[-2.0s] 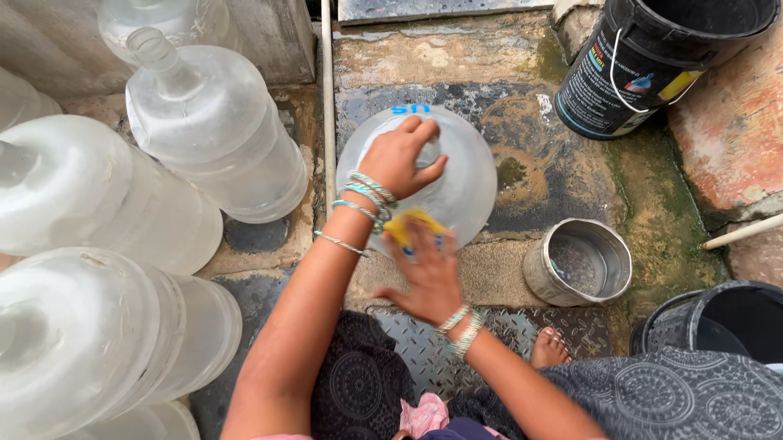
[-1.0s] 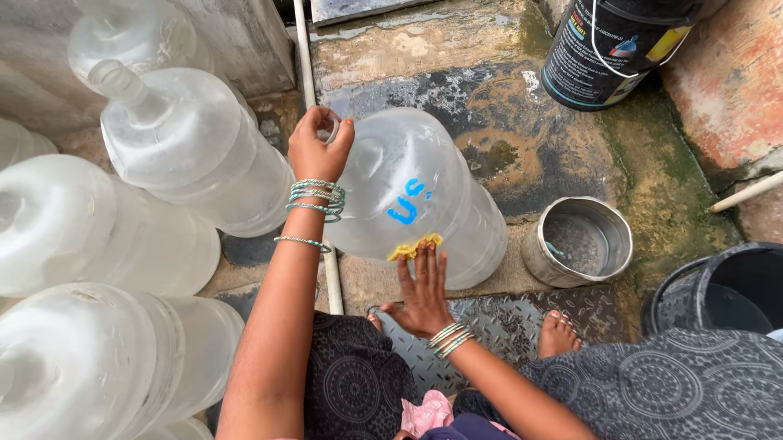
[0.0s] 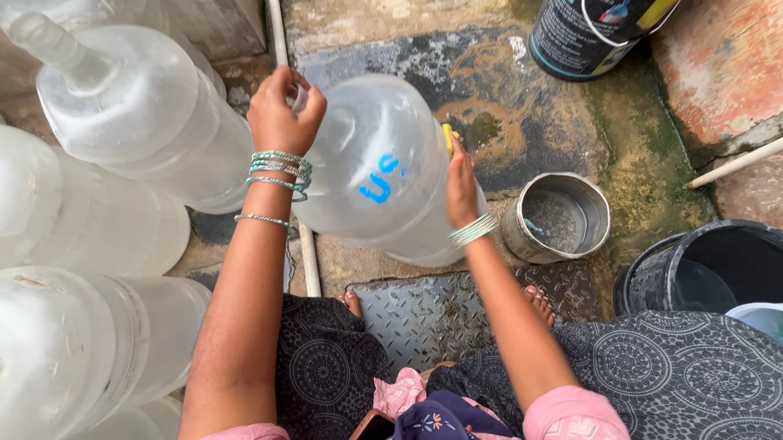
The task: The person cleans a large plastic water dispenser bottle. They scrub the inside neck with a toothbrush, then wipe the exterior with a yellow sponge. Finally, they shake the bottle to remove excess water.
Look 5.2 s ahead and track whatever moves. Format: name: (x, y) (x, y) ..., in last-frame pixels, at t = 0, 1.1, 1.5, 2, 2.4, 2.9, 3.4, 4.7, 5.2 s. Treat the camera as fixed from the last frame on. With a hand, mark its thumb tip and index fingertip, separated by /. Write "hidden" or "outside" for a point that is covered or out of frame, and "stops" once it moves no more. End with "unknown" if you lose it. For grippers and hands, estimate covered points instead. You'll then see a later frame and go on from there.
large clear water bottle with blue lettering: (384, 171) (375, 181) (447, 150) (437, 184) (378, 223) outside (466, 165) (497, 26) (460, 149)
yellow sponge: (448, 139) hidden hidden hidden hidden (477, 328) stops
left hand: (314, 90)/(300, 90) (274, 114)/(258, 122) (66, 165)/(56, 127) (41, 333)/(26, 297) (236, 106)/(218, 108) (203, 104)/(232, 92) (288, 131)/(293, 156) (180, 73)/(189, 71) (262, 114)/(271, 139)
right hand: (454, 164)/(457, 135) (498, 191)/(463, 193) (563, 171)/(537, 150) (601, 179)/(566, 150) (507, 199)/(482, 199) unknown

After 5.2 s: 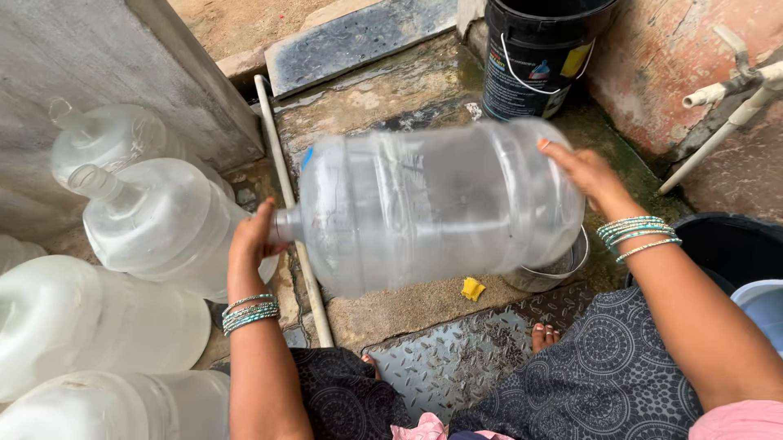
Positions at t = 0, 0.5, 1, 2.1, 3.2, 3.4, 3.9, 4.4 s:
large clear water bottle with blue lettering: (431, 205) (478, 123) (440, 224) (443, 195) (449, 117) (452, 125) (440, 244) (467, 118)
left hand: (271, 196)/(277, 216) (200, 157)/(214, 156) (288, 203)/(291, 228) (280, 195)/(282, 205) (220, 191)/(215, 181) (189, 187)/(181, 175) (292, 229)/(293, 253) (211, 175)/(208, 172)
right hand: (553, 144)/(552, 161) (661, 136)/(643, 106) (549, 157)/(551, 177) (568, 158)/(584, 168) (632, 147)/(625, 124) (656, 146)/(636, 107) (542, 176)/(542, 187) (644, 148)/(603, 108)

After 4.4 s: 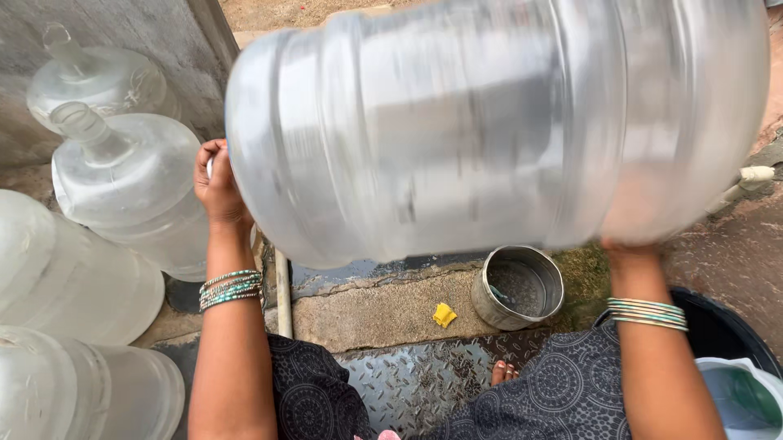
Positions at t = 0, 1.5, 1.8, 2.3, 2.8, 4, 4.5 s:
large clear water bottle with blue lettering: (495, 128) (442, 223) (466, 169) (499, 161) (458, 225) (518, 110) (479, 140)
left hand: (226, 149)/(223, 146) (283, 177)/(287, 209) (275, 166)/(268, 170) (231, 141)/(233, 147) (288, 177)/(282, 188) (234, 143)/(234, 128) (267, 149)/(273, 159)
right hand: (668, 181)/(628, 137) (579, 186)/(569, 201) (609, 183)/(618, 183) (676, 192)/(647, 153) (603, 207)/(599, 196) (704, 202)/(698, 162) (681, 154)/(669, 136)

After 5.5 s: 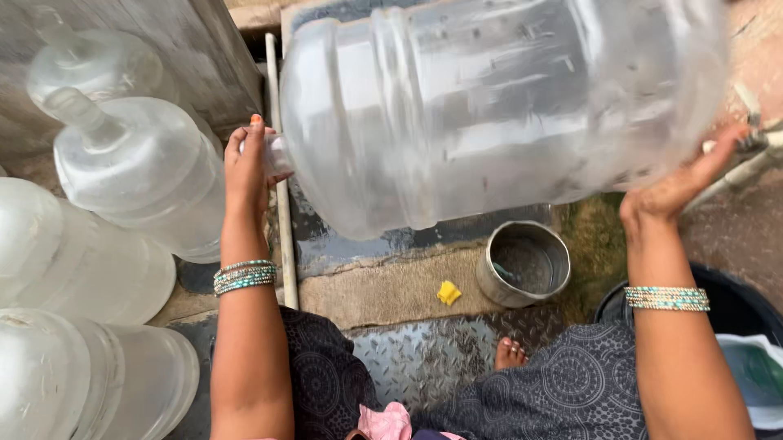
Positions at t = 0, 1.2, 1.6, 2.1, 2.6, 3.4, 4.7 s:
large clear water bottle with blue lettering: (495, 112) (467, 155) (461, 135) (476, 129) (479, 118) (455, 182) (479, 124)
left hand: (255, 126)/(262, 138) (271, 139)/(280, 153) (238, 144)/(226, 131) (236, 127)/(236, 137) (234, 135)/(230, 132) (288, 153)/(279, 168) (179, 128)/(222, 117)
right hand: (731, 138)/(687, 105) (628, 144)/(627, 137) (649, 147)/(645, 148) (688, 138)/(650, 114) (668, 161)/(675, 153) (601, 151)/(597, 166) (748, 162)/(715, 141)

